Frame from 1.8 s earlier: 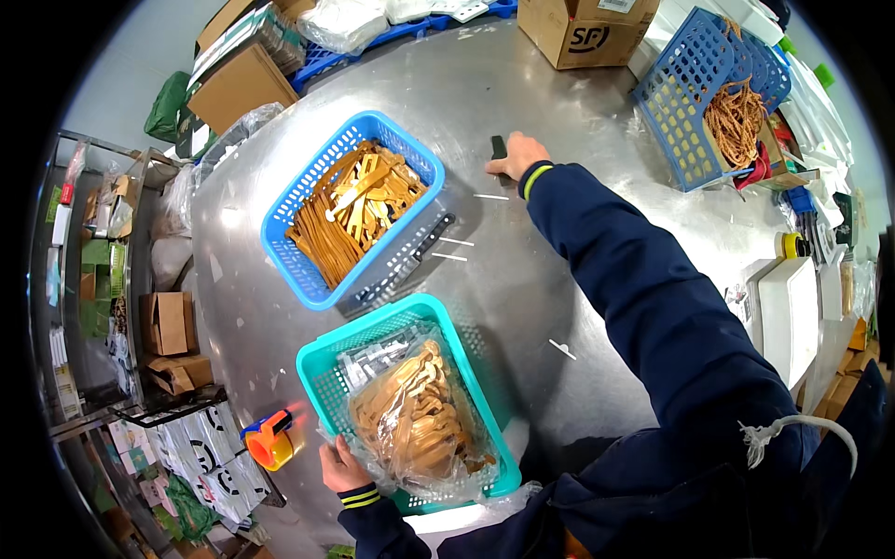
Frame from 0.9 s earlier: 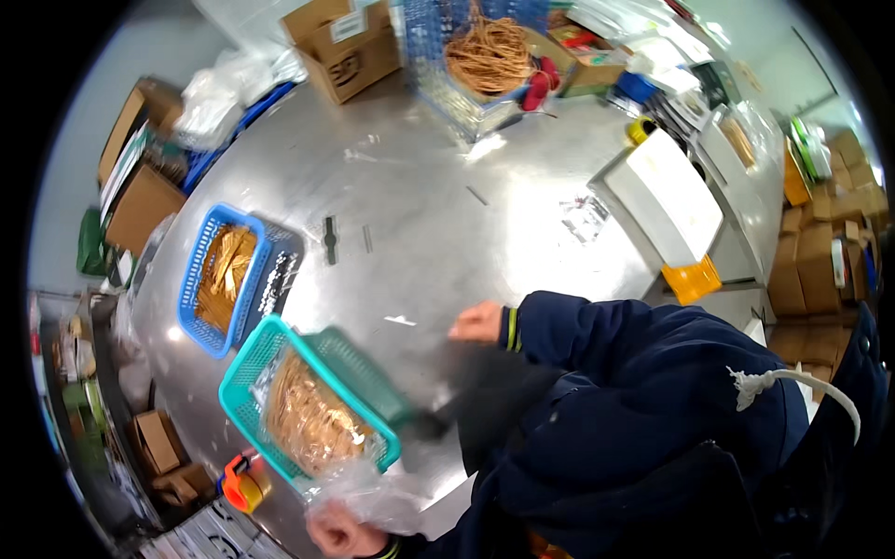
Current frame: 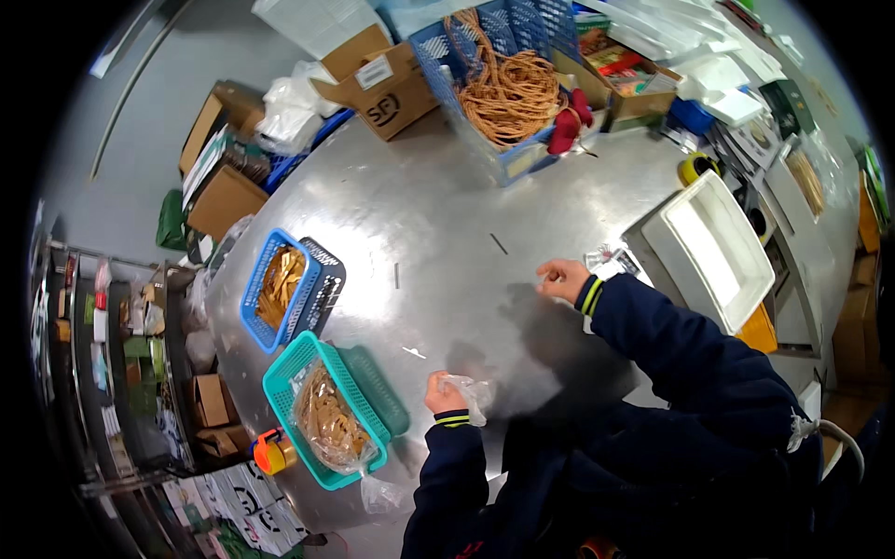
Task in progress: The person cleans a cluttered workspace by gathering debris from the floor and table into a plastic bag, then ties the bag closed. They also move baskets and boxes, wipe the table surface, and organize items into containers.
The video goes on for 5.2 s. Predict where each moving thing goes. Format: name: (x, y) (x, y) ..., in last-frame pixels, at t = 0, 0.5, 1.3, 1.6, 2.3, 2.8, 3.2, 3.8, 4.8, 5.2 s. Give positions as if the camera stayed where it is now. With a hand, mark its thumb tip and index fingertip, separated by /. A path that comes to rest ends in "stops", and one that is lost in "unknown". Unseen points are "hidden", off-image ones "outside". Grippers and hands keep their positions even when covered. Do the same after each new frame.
dark green paper tag: (363, 279) (363, 279) (411, 353) (422, 359) hidden hidden hidden hidden hidden hidden
crumpled clear plastic bag: (473, 397) (424, 372) (429, 377) (426, 379) (427, 409) (408, 220) (350, 261) (330, 325) (454, 377) (468, 233)
black-handled knife: (326, 312) (326, 312) (326, 312) (326, 312) (326, 312) (326, 312) (343, 312) (439, 389) (399, 386) (395, 388)
left hand: (446, 387)/(446, 374) (408, 372)/(400, 357) (412, 375)/(404, 361) (410, 381)/(396, 369) (404, 390)/(400, 383) (347, 321)/(331, 315) (343, 321)/(335, 314) (425, 399)/(416, 389) (398, 390)/(386, 382) (411, 392)/(393, 384)
right hand: (539, 289)/(539, 275) (397, 176)/(413, 144) (416, 341)/(415, 336) (435, 366)/(431, 340) (412, 420)/(399, 394) (411, 224)/(409, 204) (358, 261)/(342, 256) (345, 323)/(326, 321) (461, 357)/(442, 361) (487, 247)/(471, 235)

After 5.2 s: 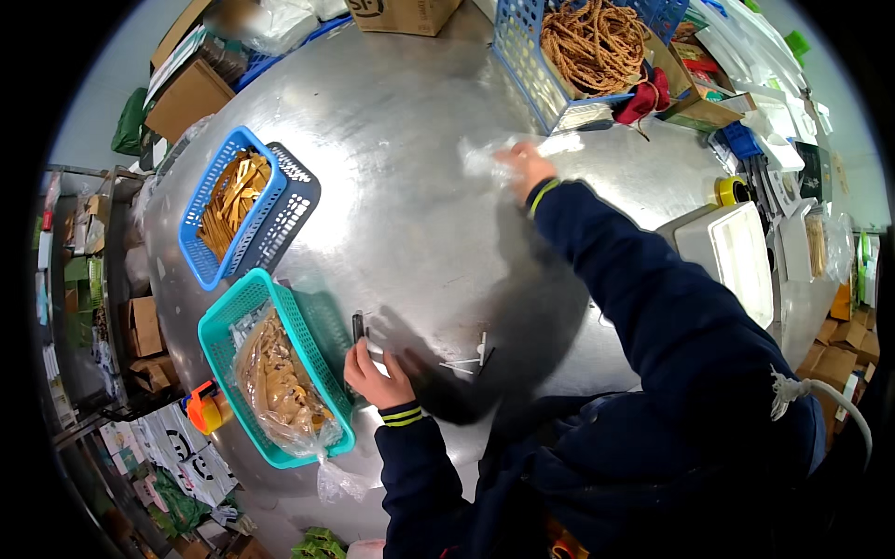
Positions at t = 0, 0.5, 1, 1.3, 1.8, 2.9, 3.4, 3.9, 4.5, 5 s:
crumpled clear plastic bag: (492, 159) (471, 180) (498, 324) (629, 350) (652, 402) (476, 508) (398, 358) (376, 398) (341, 317) (392, 419)
black-handled knife: (359, 338) (361, 347) (361, 347) (361, 347) (361, 347) (361, 347) (361, 347) (361, 348) (418, 343) (473, 337)
white foam box: (727, 260) (727, 260) (727, 260) (727, 260) (713, 235) (486, 460) (480, 472) (479, 470) (469, 476) (472, 474)
left hand: (386, 351)/(364, 339) (441, 411)/(428, 402) (485, 416)/(463, 401) (691, 335)/(682, 293) (704, 290)/(691, 285) (492, 493)/(483, 491) (483, 510)/(475, 509) (480, 501)/(472, 501) (472, 507)/(464, 506) (475, 507)/(467, 505)
right hand: (510, 182)/(495, 162) (494, 204)/(479, 177) (526, 346)/(505, 321) (597, 363)/(588, 346) (642, 398)/(634, 391) (475, 499)/(463, 495) (420, 365)/(408, 349) (390, 388)/(359, 380) (355, 321)/(337, 311) (417, 423)/(391, 421)

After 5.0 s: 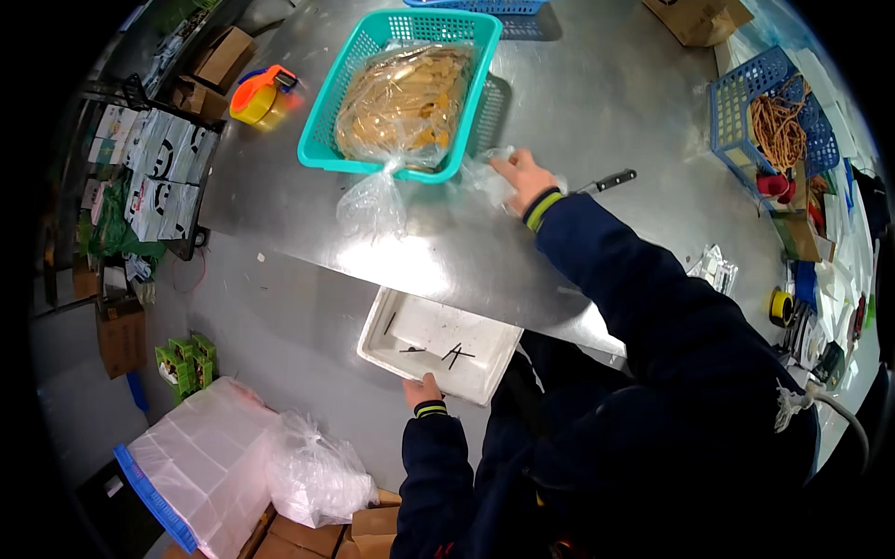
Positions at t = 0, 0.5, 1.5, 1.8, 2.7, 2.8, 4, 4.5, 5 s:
crumpled clear plastic bag: (491, 177) (592, 243) (551, 353) (405, 314) (405, 314) (405, 314) (405, 314) hidden hidden
white foam box: (439, 345) (457, 349) (518, 346) (495, 369) (310, 354) (298, 355) (185, 148) (238, 30) outside
left hand: (426, 374)/(416, 368) (438, 378)/(426, 369) (504, 384)/(490, 378) (480, 411)/(477, 411) (299, 403)/(292, 392) (288, 398)/(282, 389) (167, 185)/(170, 185) (188, 186)/(185, 186) (236, 29)/(240, 28)
right hand: (506, 202)/(489, 177) (591, 263)/(597, 242) (556, 388)/(544, 346) (591, 350)/(576, 359) (600, 267)/(594, 265) (495, 295)/(491, 292) (174, 183)/(174, 178) (221, 43)/(229, 40) outside

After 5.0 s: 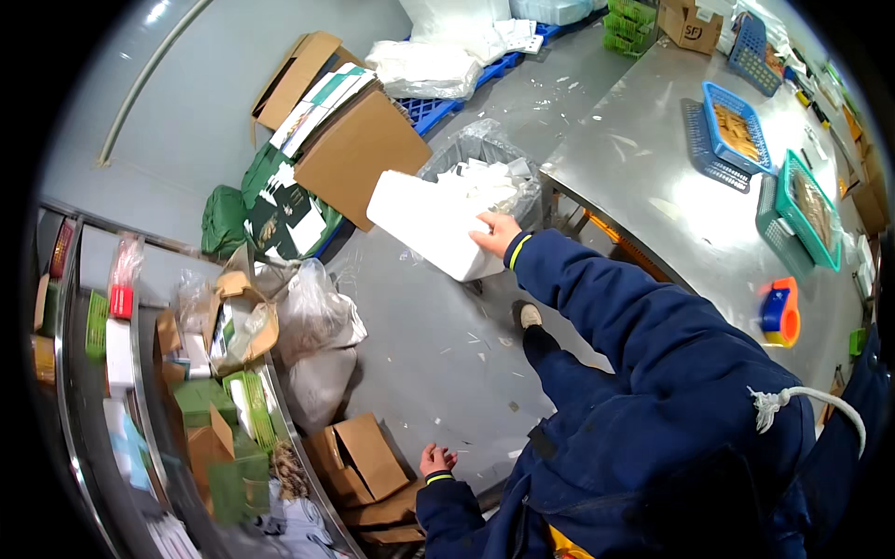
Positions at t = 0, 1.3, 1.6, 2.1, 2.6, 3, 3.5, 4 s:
white foam box: (435, 225) (583, 125) (672, 167) (681, 174) stops
bin with clear trash bag: (487, 182) (487, 182) (487, 188) (476, 178) (471, 166) (474, 167) (478, 173) (469, 117)
left hand: (437, 449)/(431, 444) (415, 235)/(409, 239) (421, 219)/(423, 236) (411, 200)/(410, 199) (404, 164)/(405, 168) (427, 154)/(431, 152) (426, 151)/(423, 149) (409, 116)/(410, 113)
right hand: (472, 234)/(472, 222) (604, 143)/(601, 141) (614, 137)/(621, 133) (528, 228)/(536, 243) (541, 216)/(541, 218) (547, 206)/(544, 207) (562, 199)/(563, 204) (564, 142)/(563, 138)

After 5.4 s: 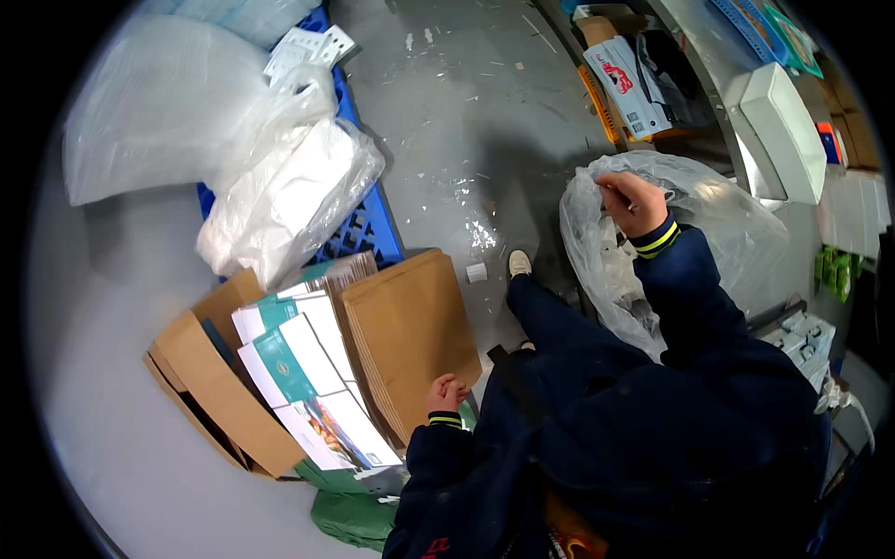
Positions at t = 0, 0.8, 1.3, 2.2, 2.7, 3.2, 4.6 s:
bin with clear trash bag: (650, 245) outside outside outside outside hidden hidden
left hand: (454, 381)/(454, 375) (374, 188)/(375, 186) (394, 98)/(396, 98) (378, 105)/(381, 106) (387, 93)/(390, 94) (379, 135)/(381, 133) (438, 33)/(438, 34)
right hand: (612, 190)/(606, 181) (569, 45)/(565, 38) (583, 0)/outside (530, 15)/(528, 14) (546, 10)/(545, 8) outside (433, 29)/(439, 34)

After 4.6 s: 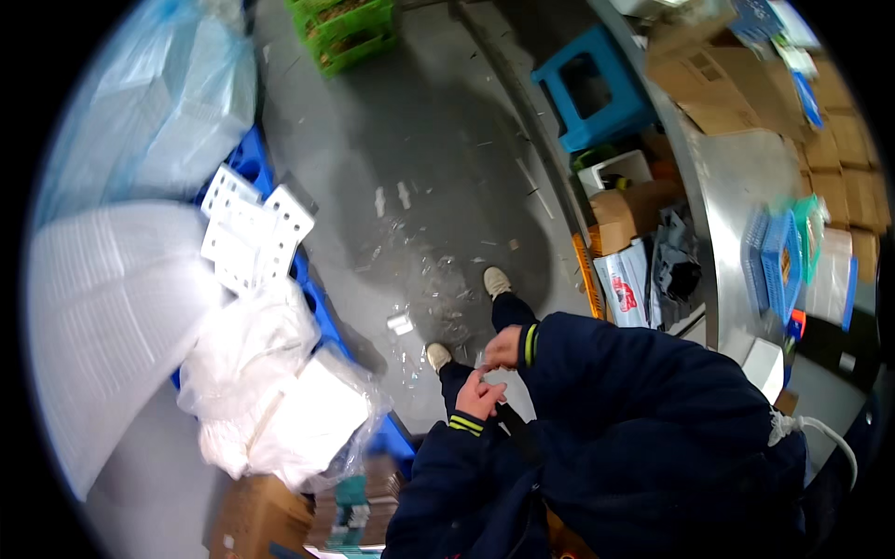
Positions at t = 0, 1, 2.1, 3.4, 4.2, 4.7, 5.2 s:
curled white paper label: (400, 323) (400, 323) (421, 335) (481, 335) (452, 345) (435, 350) (433, 277)
bunch of clear plastic scraps: (436, 286) (436, 286) (436, 286) (456, 318) (455, 323) (454, 342) (453, 329)
white paper tag: (404, 194) (404, 194) (404, 194) (394, 231) (469, 302) (469, 302) hidden
white paper tag: (379, 201) (379, 201) (379, 201) (391, 229) (450, 314) stops
left hand: (498, 386)/(491, 369) (454, 416)/(462, 417) (422, 339)/(408, 340) (446, 354)/(441, 358) (466, 324)/(464, 323) (447, 359)/(440, 363) (455, 334)/(455, 333)
right hand: (487, 369)/(492, 371) (516, 316)/(508, 299) (407, 278)/(400, 270) (398, 231)/(388, 218) (480, 330)/(471, 331) (485, 268)/(482, 261) (462, 315)/(455, 313)

